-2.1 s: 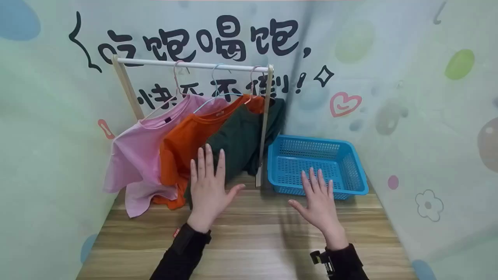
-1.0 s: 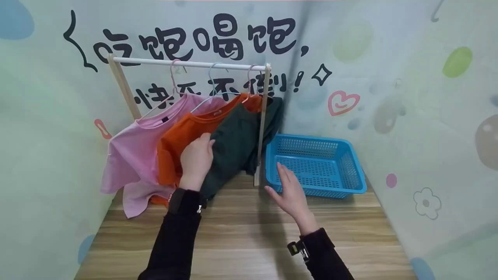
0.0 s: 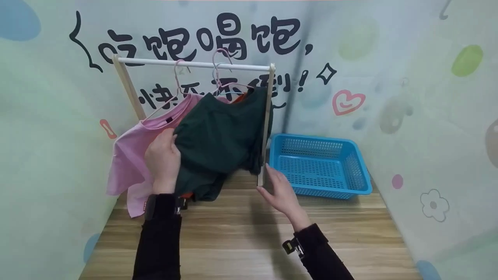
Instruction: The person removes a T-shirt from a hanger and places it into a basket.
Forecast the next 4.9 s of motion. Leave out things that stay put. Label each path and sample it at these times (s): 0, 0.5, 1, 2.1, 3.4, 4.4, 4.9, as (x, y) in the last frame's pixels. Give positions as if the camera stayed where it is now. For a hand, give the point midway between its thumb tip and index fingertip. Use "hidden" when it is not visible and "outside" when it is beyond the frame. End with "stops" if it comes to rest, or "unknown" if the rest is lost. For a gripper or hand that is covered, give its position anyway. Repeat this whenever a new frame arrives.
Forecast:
dark green T-shirt: (219, 140) (204, 159) (199, 174) (230, 177) (250, 204) (244, 193) (243, 191)
pink wire hanger: (220, 88) (195, 117) (194, 142) (228, 139) (284, 183) (293, 181) (294, 180)
left hand: (172, 128) (146, 157) (143, 175) (173, 156) (225, 181) (189, 168) (183, 170)
right hand: (261, 170) (266, 162) (271, 155) (305, 159) (284, 178) (299, 176) (305, 174)

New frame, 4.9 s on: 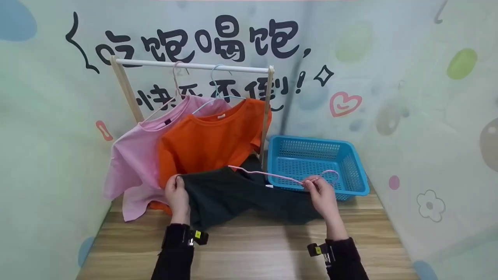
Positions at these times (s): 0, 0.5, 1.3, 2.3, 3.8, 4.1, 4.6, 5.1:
dark green T-shirt: (241, 193) (247, 199) (248, 204) stops
pink wire hanger: (292, 181) (293, 176) (279, 186) (266, 187) (195, 140) (205, 127) (226, 109) (238, 102)
left hand: (181, 171) (200, 172) (222, 163) (212, 178) (142, 175) (153, 158) (175, 133) (190, 120)
right hand: (303, 175) (311, 172) (296, 176) (299, 182) (302, 196) (291, 196) (281, 197) (268, 200)

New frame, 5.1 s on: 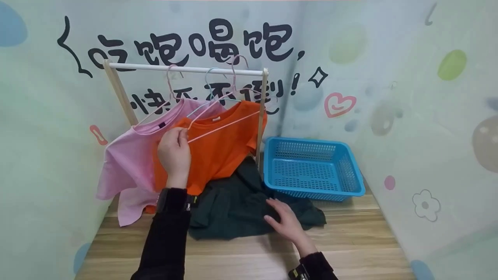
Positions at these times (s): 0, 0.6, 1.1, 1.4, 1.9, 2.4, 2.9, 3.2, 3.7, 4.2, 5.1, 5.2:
dark green T-shirt: (244, 207) (244, 207) (243, 208) (243, 207) (243, 206) (239, 201) (248, 192) (266, 173) (308, 141) (306, 165) (311, 165) (311, 165)
pink wire hanger: (233, 106) (244, 116) stops
left hand: (184, 125) (192, 137) (198, 160) (200, 173) (205, 185) (210, 194) (211, 192) (207, 190) (199, 192) (192, 187) (175, 143) (176, 140)
right hand: (265, 203) (255, 207) (257, 206) (259, 211) (262, 206) (258, 183) (267, 161) (295, 135) (348, 109) (317, 148) (299, 169) (297, 171)

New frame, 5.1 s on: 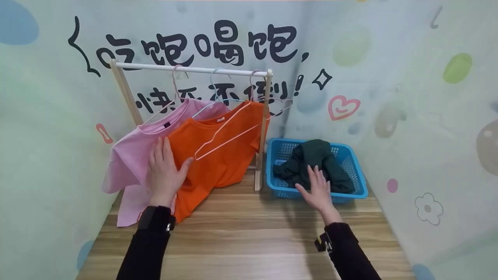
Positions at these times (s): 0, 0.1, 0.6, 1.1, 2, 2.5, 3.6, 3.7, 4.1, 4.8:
orange T-shirt: (212, 152) (212, 152) (212, 152) (216, 155) (206, 152) (205, 174) (207, 193) (209, 194) (216, 198) (236, 204)
light blue wire hanger: (215, 103) (215, 103) (215, 103) (220, 104) (198, 103) (198, 129) (205, 164) (208, 167) (218, 171) (247, 172)
left hand: (179, 142) (180, 139) (184, 132) (188, 139) (162, 138) (161, 161) (166, 187) (168, 188) (177, 189) (203, 182)
right hand: (301, 171) (300, 173) (288, 179) (272, 187) (254, 183) (257, 174) (264, 165) (265, 166) (275, 174) (306, 184)

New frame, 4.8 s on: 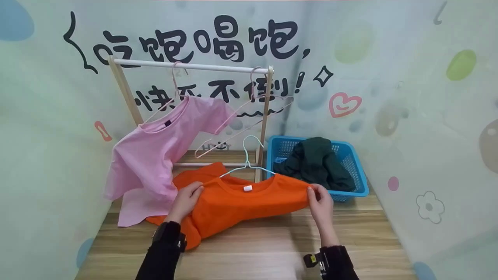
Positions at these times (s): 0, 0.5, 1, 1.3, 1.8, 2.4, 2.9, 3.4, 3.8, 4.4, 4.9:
orange T-shirt: (237, 202) (248, 201) (247, 202) (246, 202) (241, 197) (239, 210) stops
light blue wire hanger: (247, 170) (265, 170) (277, 174) (280, 176) (285, 170) (278, 180) (273, 184) (257, 181) (251, 175) (216, 140) (184, 122)
left hand: (203, 180) (217, 174) (229, 176) (225, 173) (210, 168) (225, 162) (230, 176) (207, 171) (192, 170) (163, 160) (139, 160)
right hand: (307, 181) (308, 177) (277, 165) (282, 169) (301, 167) (288, 172) (283, 172) (293, 182) (305, 191) (303, 200) (303, 200)

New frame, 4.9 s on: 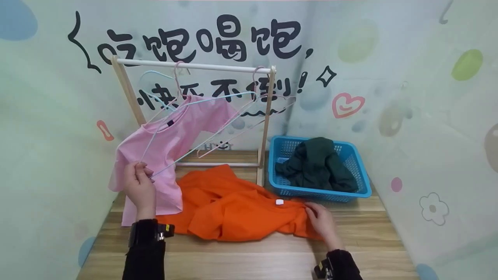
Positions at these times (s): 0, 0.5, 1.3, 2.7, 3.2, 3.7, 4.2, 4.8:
orange T-shirt: (240, 208) (240, 208) (240, 208) (234, 206) (236, 203) (255, 187) (306, 145) (308, 161)
light blue wire hanger: (187, 121) (190, 112) (220, 115) stops
left hand: (141, 158) (147, 148) (180, 133) (200, 181) (215, 190) (212, 190) unknown
right hand: (304, 200) (300, 196) (257, 210) (259, 207) (261, 192) (279, 158) (342, 130) (315, 158)

